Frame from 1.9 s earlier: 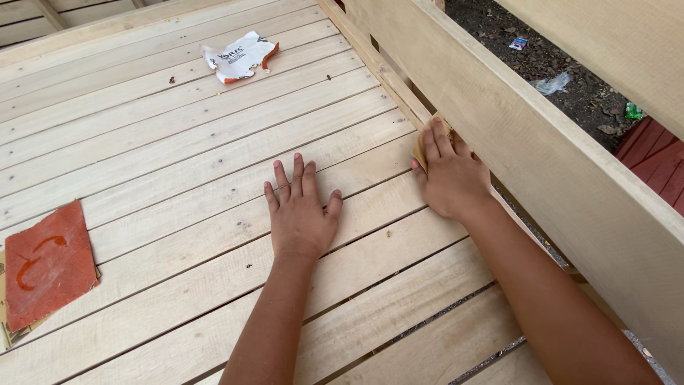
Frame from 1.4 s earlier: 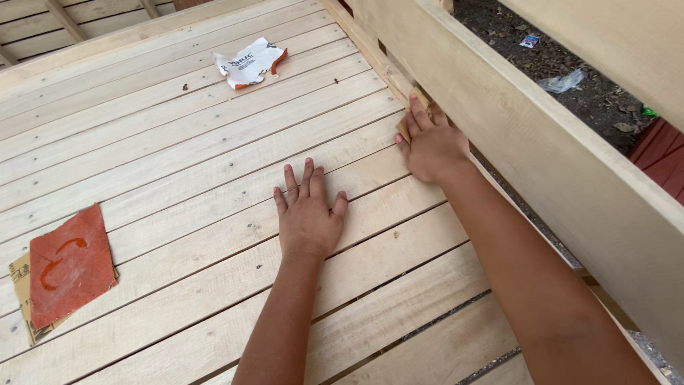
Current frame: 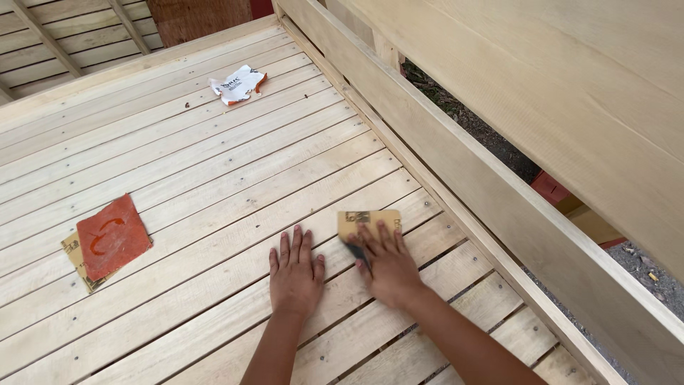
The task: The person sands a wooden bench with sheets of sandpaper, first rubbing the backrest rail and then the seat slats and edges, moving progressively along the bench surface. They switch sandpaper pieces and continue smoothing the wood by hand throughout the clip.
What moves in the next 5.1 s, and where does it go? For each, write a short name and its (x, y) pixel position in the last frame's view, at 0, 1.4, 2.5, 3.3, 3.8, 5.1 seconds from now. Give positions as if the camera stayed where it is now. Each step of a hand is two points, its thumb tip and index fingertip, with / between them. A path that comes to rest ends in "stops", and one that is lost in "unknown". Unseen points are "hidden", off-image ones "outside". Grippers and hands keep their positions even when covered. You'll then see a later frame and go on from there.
tan sandpaper sheet: (369, 231) (466, 327) outside outside outside outside
left hand: (321, 255)/(306, 231) (356, 332)/(337, 297) (361, 375)/(334, 336) outside/(396, 364) outside/(415, 366) outside
right hand: (355, 256)/(351, 225) (420, 347)/(433, 303) outside/(422, 358) outside outside outside

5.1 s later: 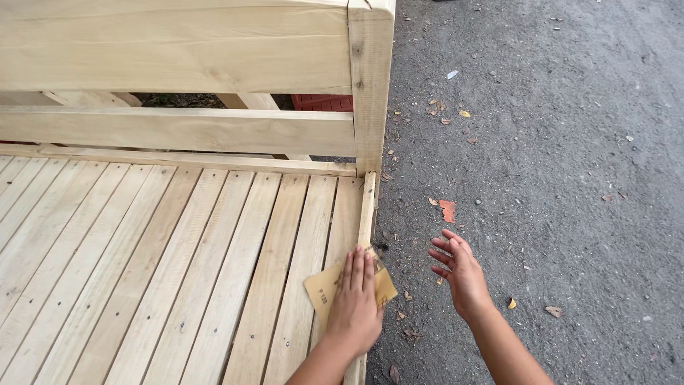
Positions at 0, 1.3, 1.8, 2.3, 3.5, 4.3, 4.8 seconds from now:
tan sandpaper sheet: (348, 289) (349, 281) (355, 219) (355, 226) (352, 260) (348, 250) (346, 259)
left hand: (386, 300)/(365, 249) (388, 299)/(372, 249) (392, 223)/(368, 187) (386, 230)/(369, 192) (388, 263)/(380, 223) (385, 258)/(370, 217) (387, 260)/(368, 222)
right hand: (453, 238)/(442, 228) (436, 247)/(434, 231) (428, 246)/(426, 231) (445, 237)/(440, 223) (447, 235)/(437, 223) (439, 234)/(427, 225) (435, 236)/(422, 228)

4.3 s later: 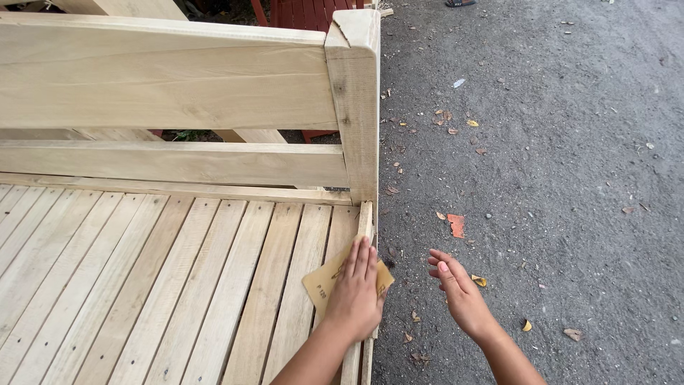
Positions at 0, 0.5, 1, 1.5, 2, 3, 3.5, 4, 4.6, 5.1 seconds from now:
tan sandpaper sheet: (346, 280) (343, 291) (347, 262) (354, 239) (345, 269) (343, 308) (350, 244) (342, 298) (341, 321) (339, 312)
left hand: (385, 290)/(369, 245) (387, 291)/(367, 250) (389, 257)/(368, 220) (392, 239)/(377, 200) (385, 261)/(365, 221) (385, 304)/(365, 255) (387, 240)/(366, 199) (379, 301)/(363, 253) (383, 331)/(367, 282) (384, 310)/(361, 265)
right hand: (443, 264)/(431, 251) (438, 265)/(425, 254) (447, 261)/(433, 250) (458, 261)/(443, 251) (463, 259)/(448, 250) (462, 285)/(446, 276) (467, 280)/(450, 271) (472, 273)/(455, 263) (480, 279)/(462, 268) (473, 292)/(456, 283)

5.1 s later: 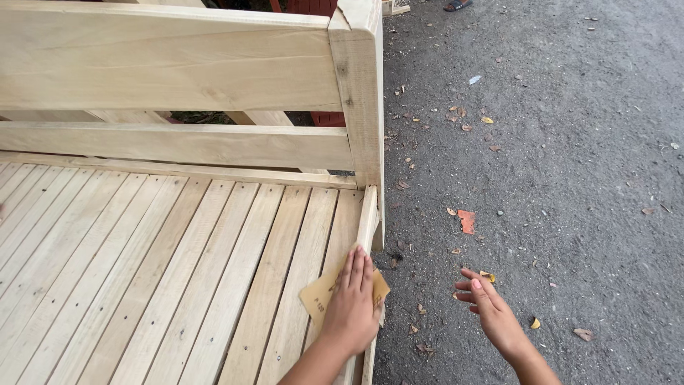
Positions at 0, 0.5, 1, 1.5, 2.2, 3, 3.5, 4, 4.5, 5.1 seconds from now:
tan sandpaper sheet: (343, 292) (357, 225) (347, 253) (338, 291) (345, 295) (306, 271) (305, 307) (315, 298) (330, 232) (332, 220)
left hand: (387, 293)/(365, 249) (391, 219)/(373, 181) (380, 261)/(372, 231) (376, 304)/(367, 270) (380, 307)/(369, 264) (349, 276)/(350, 243) (342, 327)/(354, 291) (350, 315)/(354, 276) (364, 242)/(366, 211) (365, 226)/(369, 196)
right hand: (477, 280)/(460, 272) (478, 277)/(461, 269) (476, 274)/(461, 266) (470, 269)/(459, 260) (430, 264)/(441, 234) (346, 234)/(363, 211) (350, 216)/(372, 194) (356, 216)/(376, 197) stops

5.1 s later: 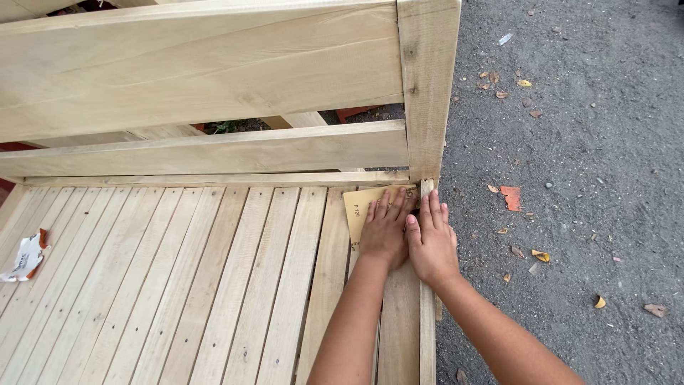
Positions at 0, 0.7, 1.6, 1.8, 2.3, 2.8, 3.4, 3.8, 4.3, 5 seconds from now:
tan sandpaper sheet: (381, 214) (375, 229) (373, 259) (380, 224) (372, 234) (364, 286) (366, 309) (376, 241) (374, 235) (379, 219)
left hand: (420, 218)/(419, 184) (419, 237)/(409, 197) (414, 272)/(415, 238) (420, 235)/(420, 201) (411, 243)/(403, 202) (408, 292)/(398, 249) (408, 321)/(409, 275) (417, 253)/(414, 213) (413, 240)/(414, 212) (420, 225)/(418, 189)

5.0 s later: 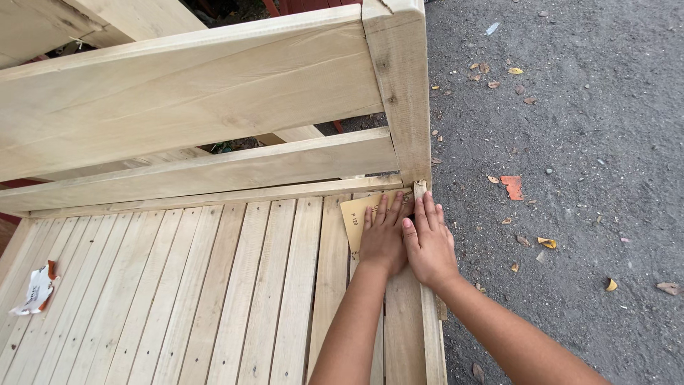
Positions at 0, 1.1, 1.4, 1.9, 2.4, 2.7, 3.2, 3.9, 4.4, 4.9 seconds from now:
tan sandpaper sheet: (377, 220) (375, 257) (377, 269) (378, 226) (378, 224) (377, 303) (378, 242) (376, 282) (377, 225) (375, 260)
left hand: (418, 223)/(414, 187) (417, 268)/(413, 229) (420, 281)/(419, 236) (417, 235)/(414, 202) (420, 226)/(416, 192) (417, 319)/(422, 275) (418, 254)/(414, 213) (417, 292)/(416, 258) (421, 230)/(413, 191) (415, 267)/(414, 235)

